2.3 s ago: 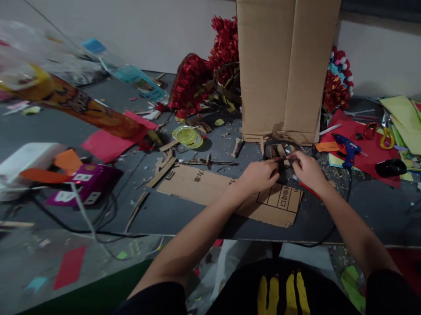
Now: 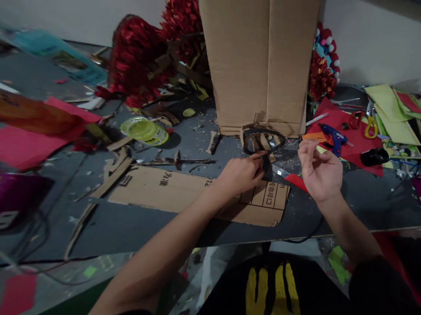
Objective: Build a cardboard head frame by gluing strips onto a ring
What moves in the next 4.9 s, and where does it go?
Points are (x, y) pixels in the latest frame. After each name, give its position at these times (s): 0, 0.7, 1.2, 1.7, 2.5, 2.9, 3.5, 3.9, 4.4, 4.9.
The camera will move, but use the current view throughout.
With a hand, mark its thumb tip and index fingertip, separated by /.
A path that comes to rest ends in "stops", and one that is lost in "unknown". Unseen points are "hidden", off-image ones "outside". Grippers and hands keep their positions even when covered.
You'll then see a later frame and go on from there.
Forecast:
right hand: (317, 158)/(324, 144) (299, 157)/(312, 146) (297, 162)/(308, 147) (295, 164)/(307, 146) (306, 154)/(318, 141) (301, 152)/(308, 139) (299, 154)/(310, 140) (302, 151)/(313, 142) (312, 145)/(317, 143) (314, 142)/(319, 143)

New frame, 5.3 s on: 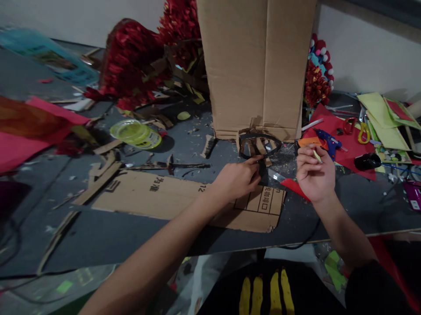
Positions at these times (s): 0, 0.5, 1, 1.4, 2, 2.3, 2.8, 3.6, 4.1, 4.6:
left hand: (258, 174)/(253, 176) (258, 173)/(255, 173) (259, 173)/(256, 174) (260, 174)/(257, 173) (260, 174)/(258, 171) (261, 173)/(255, 175) (260, 171)/(255, 175) (252, 152)/(237, 133) (235, 136)/(236, 134) (235, 132)/(239, 137)
right hand: (311, 146)/(312, 149) (282, 168)/(273, 152) (278, 165)/(271, 156) (277, 165)/(268, 155) (278, 165)/(269, 155) (276, 165)/(268, 155) (279, 166)/(270, 156) (273, 165)/(264, 160) (344, 117)/(337, 112) (351, 124)/(359, 125)

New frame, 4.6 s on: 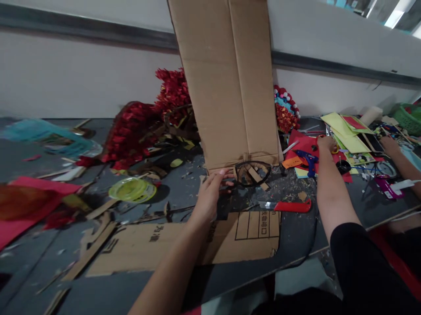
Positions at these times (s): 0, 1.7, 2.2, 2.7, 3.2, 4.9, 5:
black ring frame with cardboard strips: (252, 174) (235, 161) (238, 161) (248, 171) (249, 174) (241, 165) (241, 165)
scissors with red and yellow handles: (331, 146) (291, 165) (279, 172) stops
left hand: (227, 168)/(230, 171) (227, 178)/(230, 175) (232, 179)/(235, 175) (247, 187)/(246, 181) (248, 192)/(251, 184) (239, 189)/(242, 183) (239, 189)/(242, 183)
right hand: (321, 137)/(329, 137) (282, 167)/(286, 156) (272, 176)/(277, 165) (272, 178)/(277, 165) (274, 178)/(278, 165) (274, 181)/(275, 175) unknown

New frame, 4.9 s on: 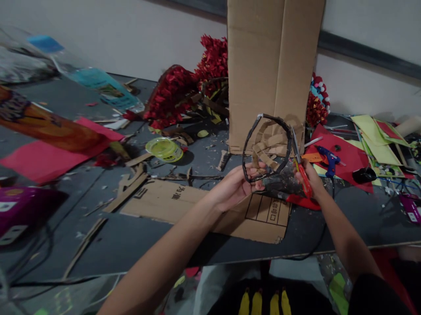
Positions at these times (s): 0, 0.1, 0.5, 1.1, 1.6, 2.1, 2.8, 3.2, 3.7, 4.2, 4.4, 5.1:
black ring frame with cardboard strips: (267, 149) (267, 148) (267, 148) (232, 137) (207, 156) (242, 157) (247, 159) (244, 159) (243, 160) (247, 161) (246, 159) (256, 166)
scissors with red and yellow handles: (301, 166) (301, 166) (302, 165) (308, 159) (304, 163) (301, 166) (284, 176) (286, 173) (292, 174) (289, 172) (288, 172) (303, 158)
left hand: (260, 171)/(264, 166) (261, 172)/(264, 166) (261, 172)/(263, 168) (239, 157)/(239, 157) (249, 162)/(245, 169) (248, 156)/(244, 165) (257, 160)/(253, 165) (259, 160)/(253, 166) (258, 160)/(253, 166) (254, 159)/(250, 165) (253, 159)/(250, 165) (239, 156)/(245, 154)

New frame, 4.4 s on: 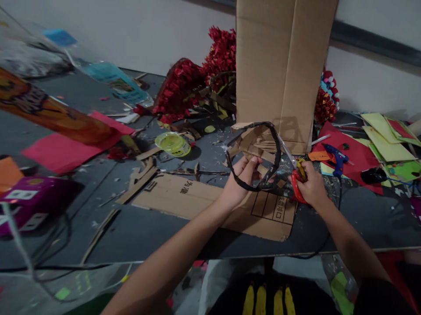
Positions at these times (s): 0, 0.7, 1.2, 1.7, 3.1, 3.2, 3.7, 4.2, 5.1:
black ring frame with cardboard strips: (253, 156) (263, 163) (255, 174) (264, 193) (284, 161) (284, 161) (286, 159) (289, 169) (286, 190)
scissors with red and yellow handles: (296, 170) (311, 155) (297, 160) (302, 165) stops
left hand: (261, 156)/(257, 162) (247, 153)/(252, 150) (255, 163)/(263, 155) (270, 173)/(270, 160) (271, 168)/(265, 171) (269, 164)/(263, 169) (267, 159)/(261, 170) (270, 172)/(265, 173) (282, 191)/(284, 189)
right hand: (289, 176)/(297, 170) (308, 162)/(314, 154) (301, 166)/(304, 158) (284, 186)/(275, 177) (296, 175)/(294, 172) (296, 175)/(293, 172) (300, 172)/(295, 177) (302, 172)/(297, 178) (278, 200)/(279, 203)

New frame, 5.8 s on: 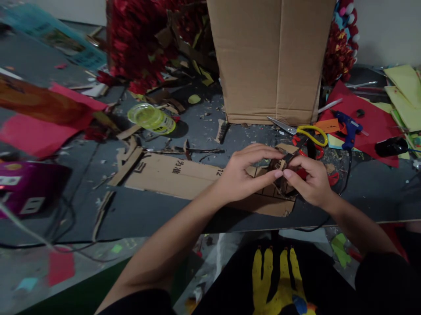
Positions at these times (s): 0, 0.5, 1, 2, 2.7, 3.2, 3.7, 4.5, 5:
black ring frame with cardboard strips: (286, 168) (286, 169) (289, 164) (290, 145) (280, 133) (270, 131) (267, 131) (264, 142) (265, 142)
blue hot glue gun: (349, 126) (349, 126) (349, 126) (349, 126) (349, 126) (349, 126) (349, 128) (338, 136) (325, 145)
left hand: (283, 173)/(285, 163) (280, 169)/(288, 161) (281, 171)/(281, 163) (276, 161)/(278, 157) (279, 160)/(274, 147) (276, 163)/(282, 157) (275, 165)/(284, 155) (251, 132)/(262, 134) (253, 128)/(259, 132)
right hand: (281, 173)/(284, 177) (284, 169)/(283, 174) (284, 173)/(284, 171) (285, 165)/(280, 167) (295, 156)/(285, 152) (358, 122)/(362, 131) (341, 136)/(353, 140) unknown

